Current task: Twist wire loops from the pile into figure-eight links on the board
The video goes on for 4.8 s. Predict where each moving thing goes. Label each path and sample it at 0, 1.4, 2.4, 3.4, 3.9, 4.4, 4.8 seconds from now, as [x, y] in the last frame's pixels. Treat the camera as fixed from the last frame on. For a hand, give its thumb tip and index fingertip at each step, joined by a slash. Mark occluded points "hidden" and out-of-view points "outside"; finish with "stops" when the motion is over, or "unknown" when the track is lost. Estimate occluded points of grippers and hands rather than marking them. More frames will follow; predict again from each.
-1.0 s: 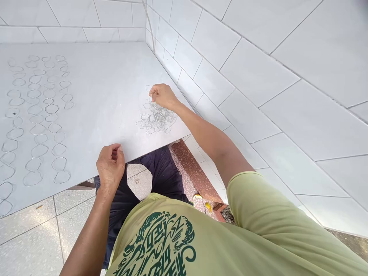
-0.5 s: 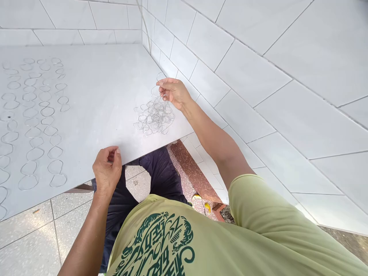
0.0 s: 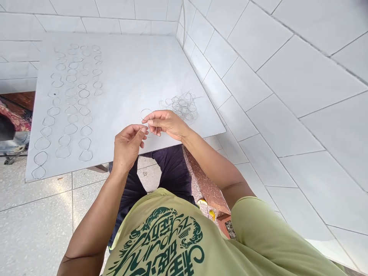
thin wire figure-eight loop: [146, 120] [131, 138] [116, 104] [101, 110] [97, 107] [99, 105] [97, 102]
left hand: [147, 128]/[147, 131] [134, 142]/[135, 144] [133, 172]/[137, 174] [127, 181]/[131, 182] [131, 181]/[134, 181] [133, 179]/[136, 179] [134, 177]/[136, 177]
right hand: [146, 121]/[144, 123] [139, 141]/[134, 143] [120, 109]/[123, 117] [103, 110]/[106, 115] [101, 115]/[101, 114] [100, 112]/[100, 105] [165, 101]/[161, 103]

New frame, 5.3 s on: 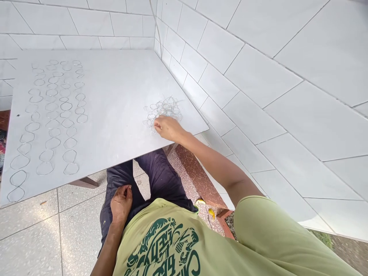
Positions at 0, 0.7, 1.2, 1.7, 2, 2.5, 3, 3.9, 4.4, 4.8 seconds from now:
thin wire figure-eight loop: hidden [151, 107] [152, 104] [156, 94] [156, 98] [158, 100] [148, 109] [143, 118] [144, 115] [145, 116]
left hand: [129, 188]/[130, 187] [131, 185]/[132, 185] [131, 185]/[132, 185] [131, 185]/[132, 184] [131, 185]/[133, 185] [134, 186]/[136, 186] [142, 119]/[136, 108] [148, 126]/[144, 126] [147, 121]/[144, 123] [146, 122]/[143, 124]
right hand: [157, 126]/[156, 131] [160, 106]/[155, 108] [162, 106]/[158, 109] [157, 100]/[159, 100] [162, 100]/[161, 102] [161, 101]/[166, 104] [156, 108]/[152, 111] [146, 112]/[141, 116] [150, 110]/[146, 111] [152, 113]/[148, 114]

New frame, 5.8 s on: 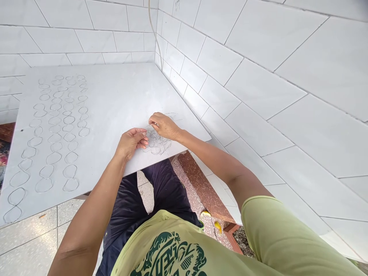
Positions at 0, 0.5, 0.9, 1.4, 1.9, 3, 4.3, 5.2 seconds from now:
thin wire figure-eight loop: [147, 127] [143, 127] [140, 125] [137, 125] [127, 154] [89, 149] [90, 144] [90, 144]
left hand: [146, 135]/[147, 132] [142, 129]/[143, 130] [137, 129]/[137, 129] [131, 132]/[132, 132] [115, 151]/[116, 149] [111, 213]/[108, 206] [128, 206]/[128, 203] [139, 199]/[139, 196]
right hand: [154, 124]/[151, 127] [153, 127]/[148, 130] [157, 120]/[153, 123] [142, 123]/[142, 122] [134, 153]/[148, 155] [93, 155]/[92, 160] [156, 151]/[162, 150] [154, 149]/[161, 152]

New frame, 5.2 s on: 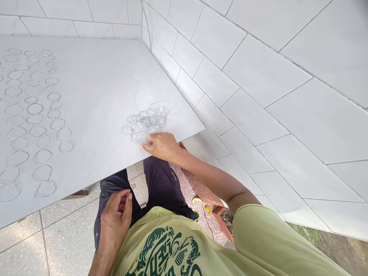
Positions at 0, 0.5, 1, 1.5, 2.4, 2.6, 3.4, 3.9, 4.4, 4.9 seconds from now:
thin wire figure-eight loop: hidden hidden [160, 126] [166, 129] [177, 116] [176, 112] [174, 115] stops
left hand: [131, 197]/[131, 193] [130, 196]/[130, 193] [130, 199]/[130, 195] [130, 200]/[129, 195] [144, 171]/[143, 167] [161, 141]/[161, 134] [165, 124]/[167, 123] [163, 123]/[169, 122] [166, 127]/[171, 125] [168, 128]/[171, 124]
right hand: [144, 143]/[152, 146] [166, 129]/[169, 136] [167, 134]/[161, 129] [170, 134]/[173, 139] [182, 110]/[188, 120] [181, 106]/[188, 116] [185, 105]/[185, 117] [185, 102]/[184, 116] [175, 110]/[190, 118] [177, 108]/[190, 118]

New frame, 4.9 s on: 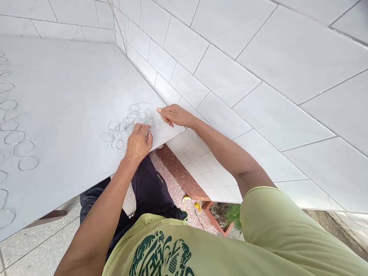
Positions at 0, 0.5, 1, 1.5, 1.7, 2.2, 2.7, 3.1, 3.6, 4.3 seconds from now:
thin wire figure-eight loop: [155, 120] [156, 127] [155, 129] [151, 124] [154, 126] [137, 139] [87, 176] [62, 182] [44, 188] [36, 189]
left hand: [149, 133]/[152, 128] [148, 134]/[151, 128] [147, 135]/[149, 127] [147, 134]/[147, 126] [146, 133]/[146, 127] [136, 138]/[134, 135] [86, 176]/[83, 174] [50, 215]/[44, 211] [93, 228]/[91, 220] [109, 215]/[106, 211]
right hand: [156, 113]/[169, 121] [167, 128]/[164, 130] [162, 134]/[157, 134] [159, 132]/[153, 130] [164, 127]/[159, 125] [142, 139]/[140, 138] [92, 167]/[96, 166] [72, 185]/[78, 192] [52, 189]/[59, 189] [124, 169]/[123, 172]

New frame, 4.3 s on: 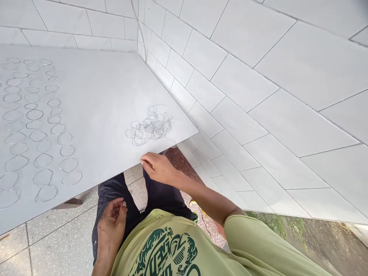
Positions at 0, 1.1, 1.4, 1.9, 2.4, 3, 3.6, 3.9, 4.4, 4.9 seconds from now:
thin wire loop: hidden [153, 122] [148, 129] [133, 155] [134, 169] [137, 174] [135, 175] [136, 176] [123, 186] [128, 192]
left hand: [126, 203]/[122, 200] [129, 201]/[126, 199] [131, 184]/[127, 180] [139, 163]/[136, 156] [136, 173]/[135, 164] [134, 185]/[136, 171] [131, 182]/[129, 172] [131, 184]/[126, 172] [134, 187]/[127, 175] [125, 186]/[133, 190]
right hand: [143, 162]/[142, 165] [152, 119]/[157, 121] [150, 125]/[154, 128] [136, 156]/[141, 158] [140, 165]/[137, 161] [142, 165]/[138, 164] [142, 168]/[139, 166] [142, 168]/[140, 167] [134, 173]/[136, 172] [129, 190]/[134, 193]

